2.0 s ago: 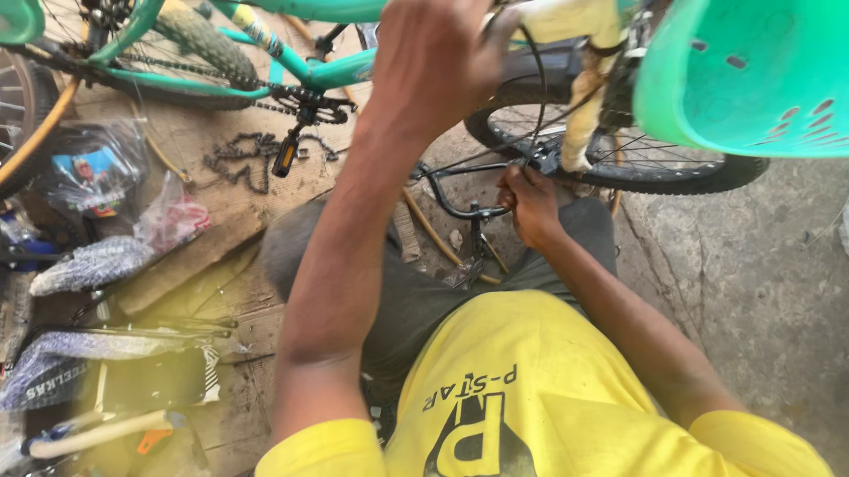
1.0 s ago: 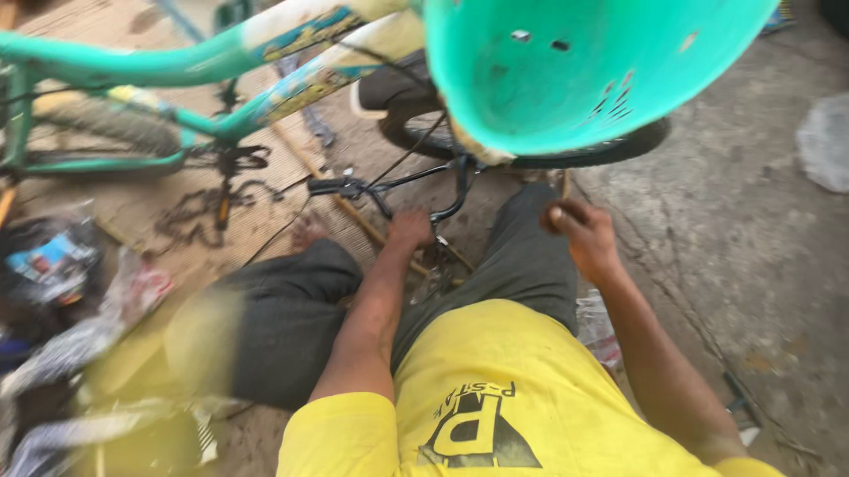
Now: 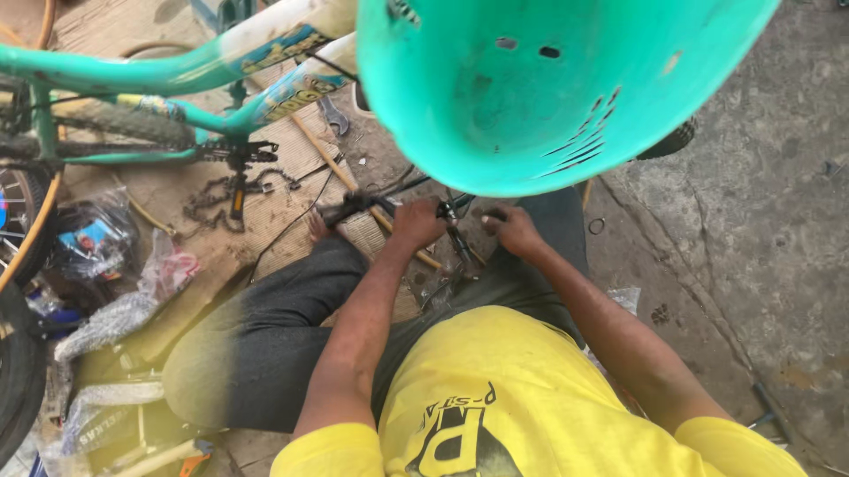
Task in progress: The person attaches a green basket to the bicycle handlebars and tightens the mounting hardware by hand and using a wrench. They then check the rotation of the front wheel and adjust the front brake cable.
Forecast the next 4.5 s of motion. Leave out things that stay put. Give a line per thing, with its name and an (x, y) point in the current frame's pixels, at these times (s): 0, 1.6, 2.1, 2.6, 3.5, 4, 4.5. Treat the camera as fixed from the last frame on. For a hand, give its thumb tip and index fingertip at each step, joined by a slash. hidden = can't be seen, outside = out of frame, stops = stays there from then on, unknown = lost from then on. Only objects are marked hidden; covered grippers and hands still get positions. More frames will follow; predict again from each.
black handlebar with stem: (438, 208) (468, 230) (468, 259) (495, 287) (494, 249) (798, 6) outside
left hand: (455, 222)/(439, 212) (484, 243)/(469, 233) (473, 263)/(468, 260) (533, 306)/(499, 277) (570, 204)/(517, 211) unknown

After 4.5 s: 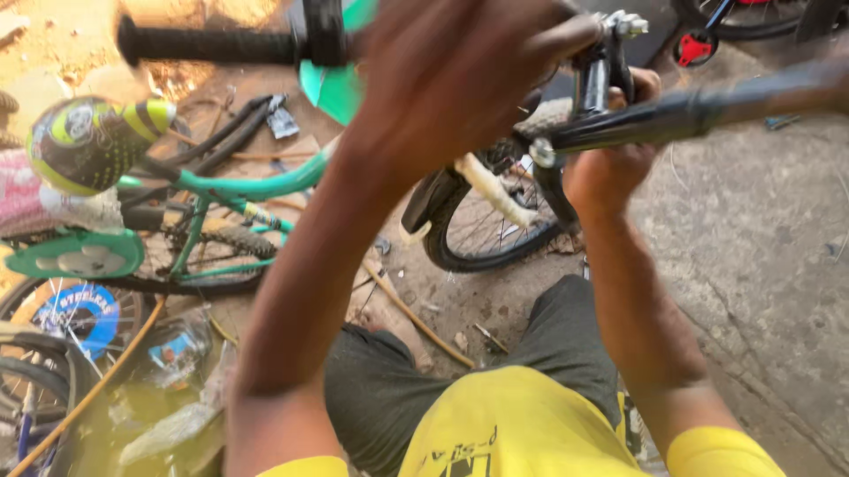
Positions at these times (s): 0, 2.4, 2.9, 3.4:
black handlebar with stem: (584, 60) outside outside (448, 46)
left hand: (548, 28)/(535, 14) outside outside (313, 49)/(300, 41)
right hand: (614, 91)/(619, 82) outside outside (511, 67)/(491, 89)

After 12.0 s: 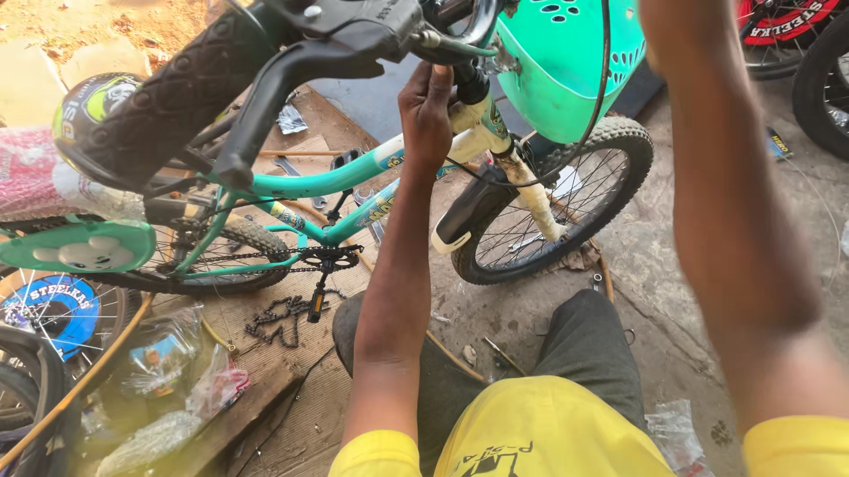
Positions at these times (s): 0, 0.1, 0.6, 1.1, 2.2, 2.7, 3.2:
teal and white child's bicycle: (361, 215) (362, 210) (366, 211) (389, 195) (370, 201) (355, 217) (345, 228)
black handlebar with stem: (444, 27) (440, 22) (437, 26) (444, 35) outside (444, 27) (443, 48)
left hand: (440, 60)/(458, 50) (440, 61)/(458, 49) (449, 64)/(452, 54) (150, 99)/(254, 43) outside unknown

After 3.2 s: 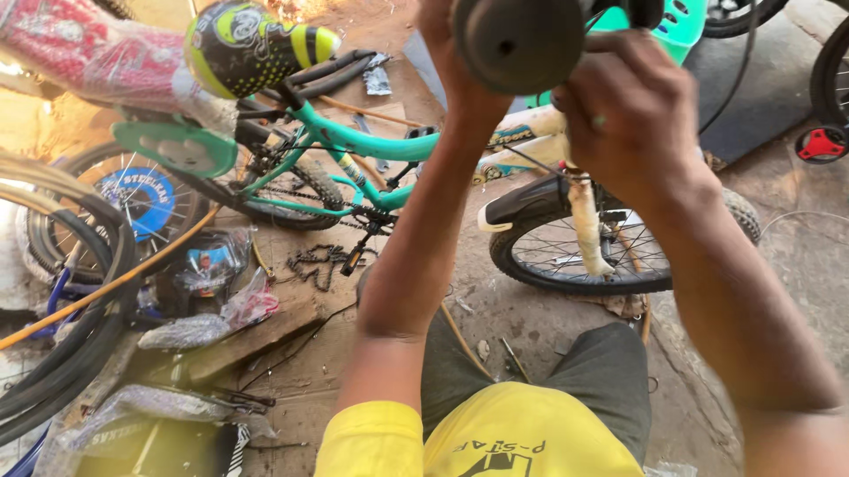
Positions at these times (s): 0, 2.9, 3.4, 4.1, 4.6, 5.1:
teal and white child's bicycle: (405, 186) (420, 186) (429, 185) (443, 183) (464, 170) (363, 203)
black handlebar with stem: (550, 33) hidden hidden hidden (546, 60) (546, 60)
left hand: (513, 18)/(511, 1) (554, 118)/(547, 87) unknown

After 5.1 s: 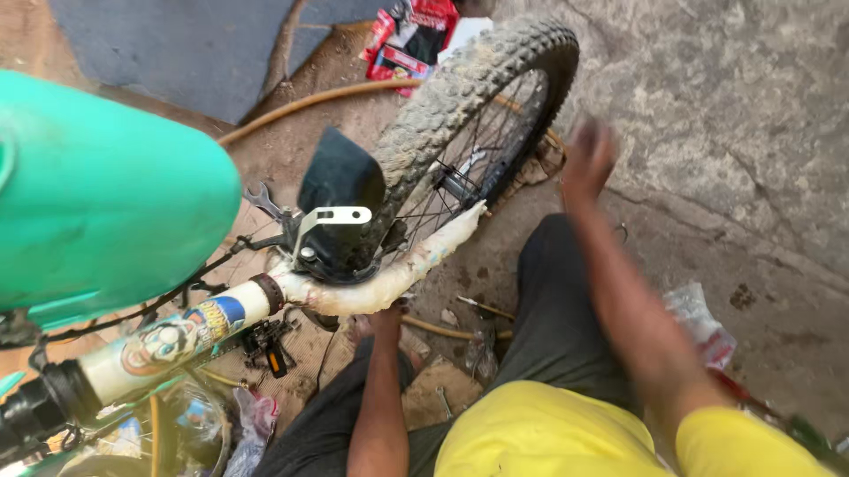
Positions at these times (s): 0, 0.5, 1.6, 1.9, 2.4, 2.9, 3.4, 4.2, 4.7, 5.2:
teal and white child's bicycle: (225, 325) (294, 328) (233, 321) (231, 328) (205, 369) (192, 398) outside hidden hidden hidden
black handlebar with stem: (26, 417) hidden outside outside outside outside hidden hidden hidden hidden
small silver wrench: (562, 236) (562, 236) (562, 236) (562, 236) (562, 236) (562, 236) outside outside hidden hidden
left hand: (396, 293)/(392, 288) (383, 333)/(380, 328) (310, 475)/(301, 465) (303, 441)/(294, 428) (414, 316)/(416, 300) (276, 376)/(281, 353) outside unknown
right hand: (573, 134)/(569, 133) (582, 163)/(575, 162) (610, 179)/(619, 176) (578, 262)/(586, 258) (552, 279)/(561, 278) (555, 296)/(563, 281) outside outside unknown

